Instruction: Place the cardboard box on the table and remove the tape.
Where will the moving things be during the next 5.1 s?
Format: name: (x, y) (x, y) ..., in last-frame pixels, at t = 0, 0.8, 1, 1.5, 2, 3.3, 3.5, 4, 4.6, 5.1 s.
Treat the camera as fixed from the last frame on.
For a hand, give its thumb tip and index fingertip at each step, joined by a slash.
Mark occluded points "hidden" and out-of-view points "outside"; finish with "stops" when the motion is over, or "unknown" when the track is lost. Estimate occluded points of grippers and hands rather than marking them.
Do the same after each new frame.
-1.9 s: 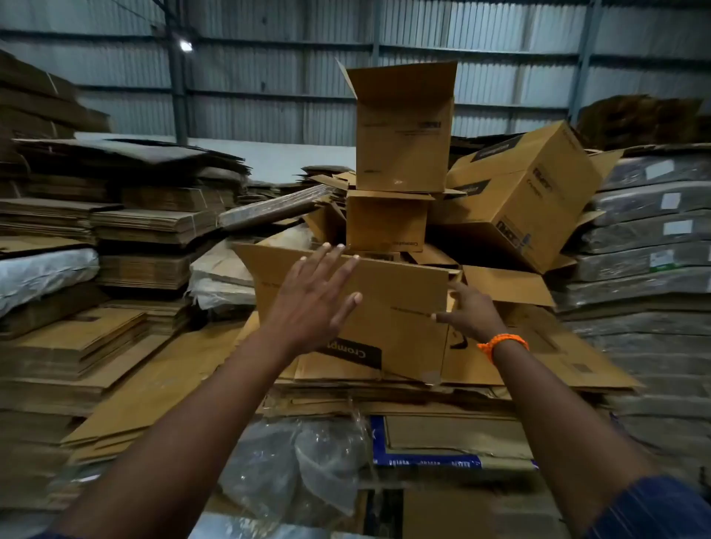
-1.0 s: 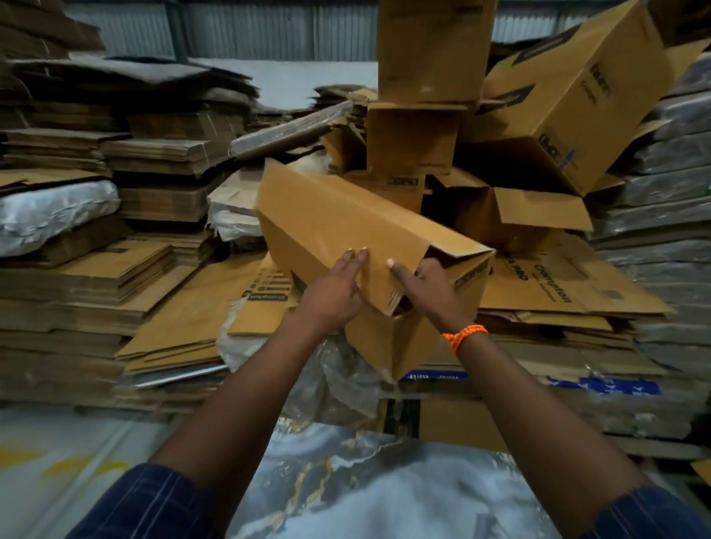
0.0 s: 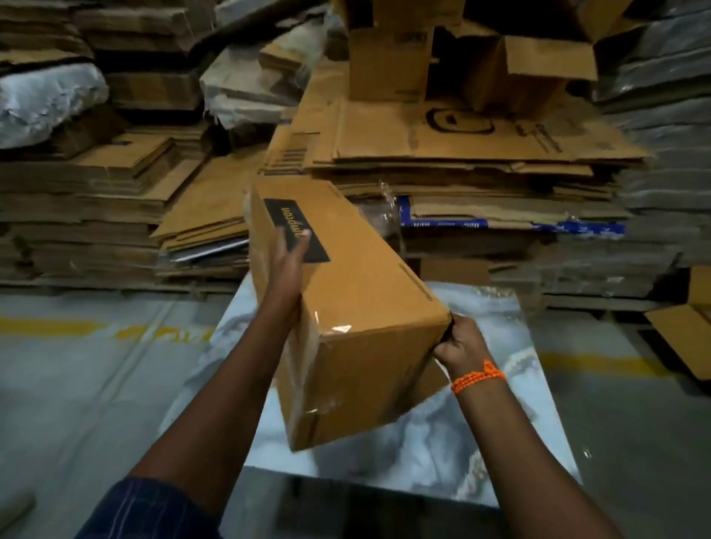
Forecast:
brown Crompton cardboard box: (344, 306) (372, 316) (402, 322) (418, 313) (425, 312) (410, 315) (408, 318) stops
clear packing tape: hidden (406, 307) (406, 307) (406, 307) (406, 307) (430, 407) (432, 422) (423, 406) (422, 407) (390, 423)
left hand: (309, 228)/(287, 223) (433, 343)/(438, 312) (480, 358)/(484, 331) (495, 371)/(479, 343) (502, 378)/(494, 370) (476, 382)/(487, 345) (461, 388)/(477, 346) (440, 385)/(453, 341) (424, 392)/(438, 348) (388, 388)/(408, 357)
right hand: (436, 318)/(427, 309) (466, 397)/(454, 402) (505, 410)/(485, 408) (499, 385)/(494, 372) (500, 407)/(495, 409) (439, 408)/(452, 411) (421, 424)/(448, 395) (406, 423)/(402, 420) (411, 417)/(414, 420) (358, 424)/(386, 390)

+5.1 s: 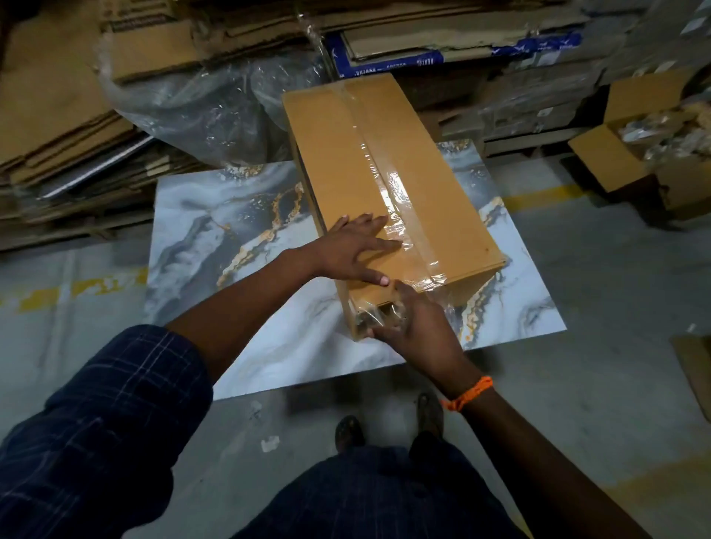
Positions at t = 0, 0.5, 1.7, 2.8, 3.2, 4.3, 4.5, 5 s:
brown Crompton cardboard box: (387, 200) (382, 197) (406, 194) (395, 190) (389, 185) (309, 260) (305, 263) (308, 255)
clear packing tape: (389, 311) (356, 285) (410, 257) (399, 158) (388, 153) (371, 153) (360, 156) (396, 107)
left hand: (387, 280)/(398, 242) (364, 238)/(370, 244) (371, 215)/(390, 234) (407, 199)/(390, 190) (442, 223)/(408, 189) (356, 193)/(357, 181) (340, 200)/(343, 186) (347, 193)/(348, 184)
right hand: (371, 327)/(389, 283) (359, 276)/(347, 288) (437, 249)/(425, 247) (435, 181)/(420, 140) (417, 155)/(424, 154) (378, 162)/(386, 149) (348, 182)/(371, 152) (425, 73)/(436, 66)

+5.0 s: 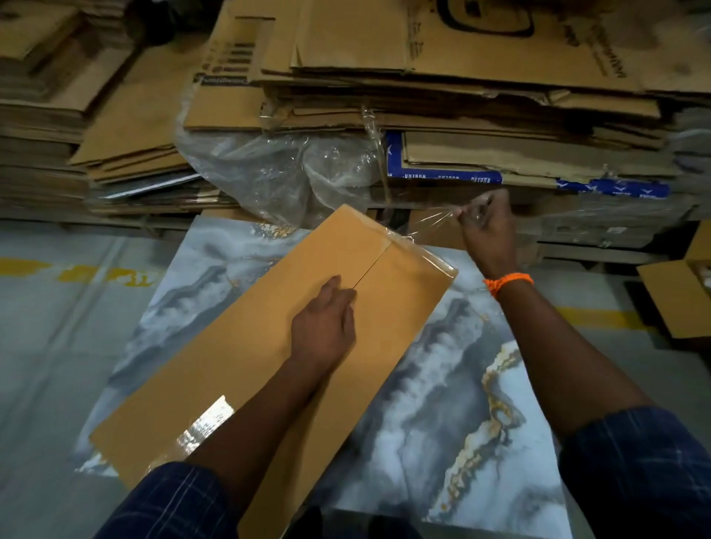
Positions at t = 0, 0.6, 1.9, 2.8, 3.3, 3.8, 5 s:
brown Crompton cardboard box: (283, 367) (286, 360) (278, 365) (291, 384) (301, 379) (291, 377) (312, 369)
clear packing tape: (433, 222) (446, 214) (382, 254) (412, 287) (434, 323) (431, 285) (285, 112)
left hand: (347, 309)/(353, 297) (407, 286)/(388, 262) (379, 228)/(413, 251) (418, 267)/(441, 286) (470, 306)/(440, 291) (426, 281)/(411, 251) (310, 127)/(311, 149)
right hand: (465, 210)/(479, 206) (483, 201)/(486, 198) (429, 283)/(440, 273) (469, 308)/(472, 312) (492, 326)/(482, 318) (442, 258)/(449, 275) (388, 288)/(390, 264)

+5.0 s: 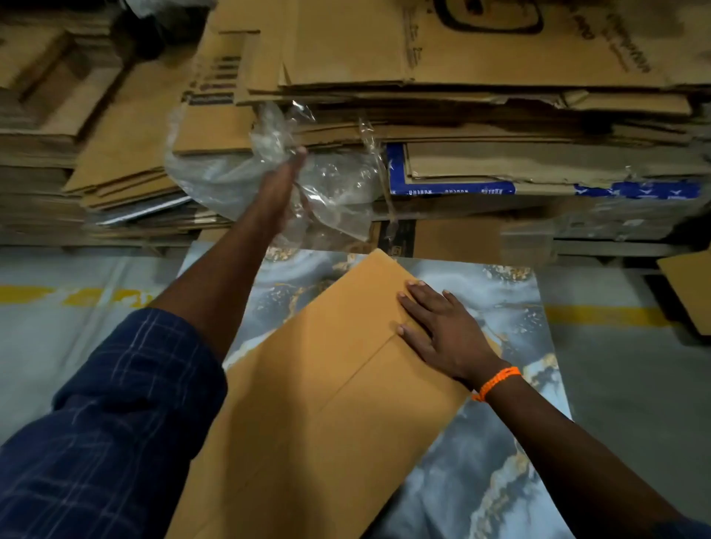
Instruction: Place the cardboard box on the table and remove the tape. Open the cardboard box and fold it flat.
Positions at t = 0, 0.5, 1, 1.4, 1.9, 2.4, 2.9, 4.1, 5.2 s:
brown Crompton cardboard box: (322, 411) (287, 416) (287, 416) (287, 416) (287, 416) (287, 416) (287, 416) (294, 438) (314, 451)
clear packing tape: (278, 139) (394, 270) (370, 318) (333, 331) (432, 372) (555, 375) (635, 378) hidden hidden
left hand: (305, 154)/(308, 175) (409, 283)/(424, 272) (370, 300)/(371, 282) (299, 309)/(332, 296) (410, 250)/(418, 263) (652, 369)/(637, 389) (580, 368)/(569, 372) (264, 317)/(269, 288) (272, 466)/(229, 386)
right hand: (400, 326)/(400, 294) (409, 246)/(410, 245) (372, 314)/(377, 282) (345, 309)/(356, 287) (437, 343)/(424, 315) (685, 350)/(655, 398) (675, 396)/(677, 376) (315, 436)/(317, 360) (420, 437)/(440, 358)

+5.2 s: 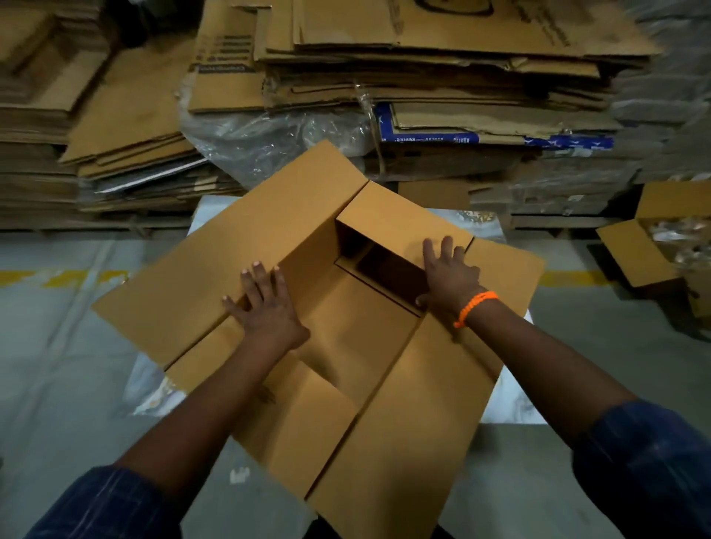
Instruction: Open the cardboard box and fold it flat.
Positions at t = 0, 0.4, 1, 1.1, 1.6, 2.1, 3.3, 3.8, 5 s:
brown Crompton cardboard box: (333, 333) (347, 332) (385, 320) (380, 310) (366, 317) (356, 334) (377, 320) (371, 295) (372, 293)
left hand: (306, 331)/(270, 267) (294, 349)/(265, 299) (181, 325)/(160, 286) (258, 324)/(242, 302) (356, 373)/(334, 352) (491, 507)/(492, 387) (387, 358)/(353, 363) (333, 335)/(321, 340) (401, 312)/(396, 306)
right hand: (419, 303)/(432, 244) (482, 236)/(483, 238) (583, 284)/(633, 285) (562, 300)/(614, 289) (519, 321)/(562, 295) (568, 348)/(573, 336) (508, 322)/(506, 324) (496, 300)/(472, 279) (500, 322)/(501, 352)

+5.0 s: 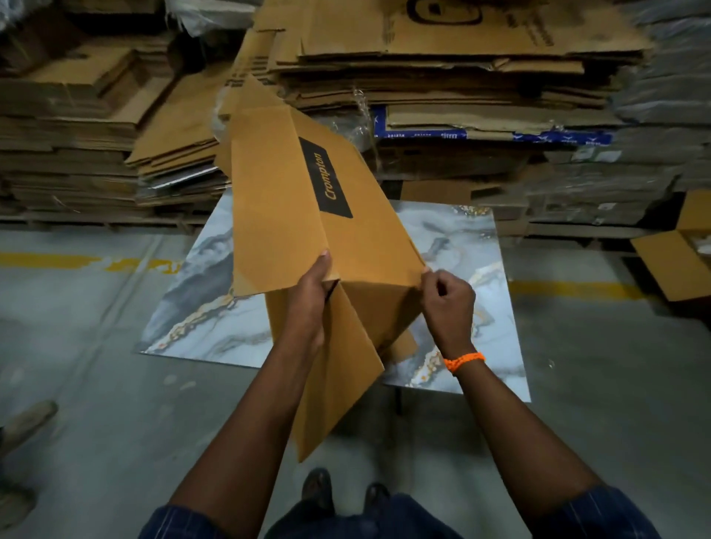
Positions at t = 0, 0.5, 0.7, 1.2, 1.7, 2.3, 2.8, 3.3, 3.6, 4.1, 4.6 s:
brown Crompton cardboard box: (328, 250) (351, 255) (361, 257) (425, 248) (400, 244) (375, 236) (330, 262) (327, 344) (320, 338) (256, 313) (200, 295)

